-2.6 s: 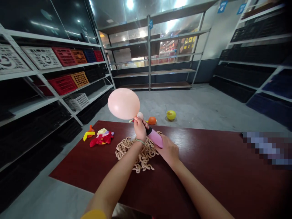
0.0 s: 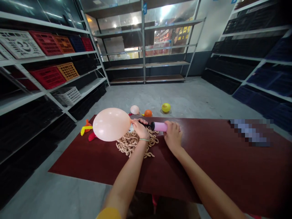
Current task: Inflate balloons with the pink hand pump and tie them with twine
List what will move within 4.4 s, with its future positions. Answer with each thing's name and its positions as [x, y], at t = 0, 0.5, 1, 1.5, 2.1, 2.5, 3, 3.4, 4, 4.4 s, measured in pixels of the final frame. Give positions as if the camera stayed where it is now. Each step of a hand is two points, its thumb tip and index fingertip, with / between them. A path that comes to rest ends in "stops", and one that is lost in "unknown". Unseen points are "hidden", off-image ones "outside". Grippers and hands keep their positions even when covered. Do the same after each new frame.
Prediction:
pale pink balloon: hidden [107, 128] [107, 124] [108, 123] [110, 125] [105, 132] [106, 125] [112, 122] [95, 116] [81, 128]
pink hand pump: [160, 127] [167, 124] [167, 124] [161, 126] [158, 127] [165, 127] [169, 126] [161, 127] [153, 130] [157, 127]
right hand: [168, 130]/[167, 122] [174, 127]/[173, 120] [175, 126]/[173, 119] [168, 129]/[165, 122] [166, 130]/[164, 123] [172, 128]/[171, 122] [174, 128]/[174, 122] [166, 131]/[164, 124] [158, 135]/[157, 124] [160, 133]/[161, 123]

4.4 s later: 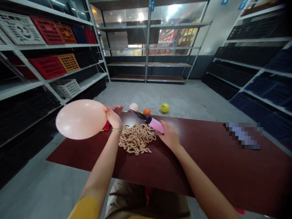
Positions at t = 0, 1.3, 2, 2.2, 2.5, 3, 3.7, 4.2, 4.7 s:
pale pink balloon: [82, 119] [131, 101] [141, 108] [144, 107] [147, 104] [151, 111] [144, 109] [143, 110] [138, 113]
piece of beige twine: hidden hidden hidden hidden hidden hidden [135, 120] [136, 98] [126, 110]
left hand: [110, 107]/[115, 110] [131, 121]/[131, 124] [130, 121]/[130, 124] [129, 118]/[131, 122] [131, 117]/[132, 122] [134, 119]/[135, 123] [134, 118]/[135, 121] [135, 119]/[135, 122] [129, 116]/[129, 116]
right hand: [158, 130]/[160, 121] [142, 122]/[135, 116] [133, 119]/[130, 118] [135, 117]/[131, 116] [138, 117]/[133, 115] [143, 130]/[134, 126] [144, 114]/[142, 114] [135, 81]/[139, 82] [126, 99]/[125, 100]

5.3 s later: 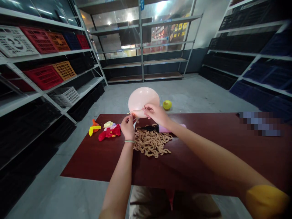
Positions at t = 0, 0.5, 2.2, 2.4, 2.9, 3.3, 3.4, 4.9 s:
pale pink balloon: [144, 102] [133, 99] [140, 108] [143, 108] [143, 108] [150, 107] [150, 107] [143, 106]
piece of beige twine: [136, 113] [137, 115] [146, 114] [146, 115] [147, 116] [141, 114] stops
left hand: [131, 115]/[133, 116] [133, 115]/[135, 118] [141, 118]/[141, 114] [144, 119]/[144, 116] [148, 120]/[147, 121] [148, 123]/[146, 125] [148, 122]/[146, 125] [142, 116]/[141, 120]

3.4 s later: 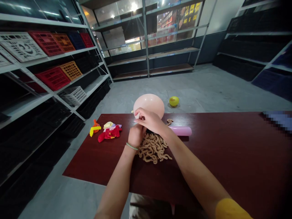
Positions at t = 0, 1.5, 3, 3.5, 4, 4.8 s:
pale pink balloon: [149, 107] [140, 107] [133, 109] [134, 108] [136, 109] [137, 108]
piece of beige twine: [138, 116] [137, 117] [133, 120] [136, 121] [136, 119] [134, 116]
left hand: [147, 124]/[145, 127] [139, 118]/[139, 122] [136, 121]/[134, 121] [139, 122]/[136, 126] [137, 120]/[134, 121] [133, 118]/[131, 116]
right hand: [136, 119]/[135, 115] [144, 115]/[144, 119] [140, 119]/[137, 120] [141, 121]/[141, 122] [142, 118]/[143, 119] [143, 114]/[143, 114]

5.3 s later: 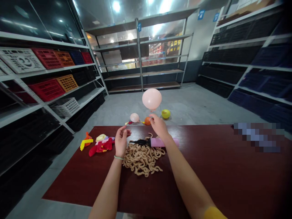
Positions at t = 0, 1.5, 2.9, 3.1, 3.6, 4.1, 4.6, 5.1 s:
pale pink balloon: [152, 99] [157, 118] stops
red balloon with gold print: hidden [104, 149] [127, 136] [127, 138] [124, 138] [125, 138] [126, 138] [128, 138]
left hand: [126, 130]/[125, 127] [109, 150]/[111, 148] [128, 135]/[128, 133] [127, 134]/[128, 134] [125, 134]/[125, 135] [128, 135]/[126, 135] [130, 136]/[128, 135] [136, 138]/[133, 136]
right hand: [151, 120]/[149, 116] [124, 160]/[121, 158] [162, 146]/[160, 136] [161, 147]/[160, 137] stops

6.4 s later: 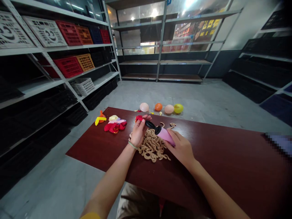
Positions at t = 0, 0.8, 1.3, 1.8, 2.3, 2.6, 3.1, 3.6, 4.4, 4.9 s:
pink hand pump: [165, 135] [173, 132] [172, 132] [165, 135] [167, 133] [167, 132] [166, 131] [170, 132] [171, 134] [172, 136]
red balloon with gold print: [139, 119] [150, 112] [147, 115] [116, 98] [136, 103] [123, 87] [129, 92] [145, 99] [133, 110] [136, 112]
left hand: [145, 119]/[147, 116] [158, 108]/[161, 108] [156, 112]/[158, 115] [126, 100]/[129, 104] [147, 107]/[147, 111] [139, 95]/[139, 99] [142, 101]/[141, 104] [157, 110]/[156, 114] [148, 116]/[148, 119] [154, 117]/[154, 121]
right hand: [166, 139]/[167, 129] [171, 137]/[174, 126] [172, 137]/[175, 128] [168, 139]/[170, 131] [170, 139]/[172, 131] [168, 137]/[171, 130] [167, 138]/[169, 130] [170, 137]/[173, 130] [174, 139]/[176, 131] [172, 141]/[175, 132]

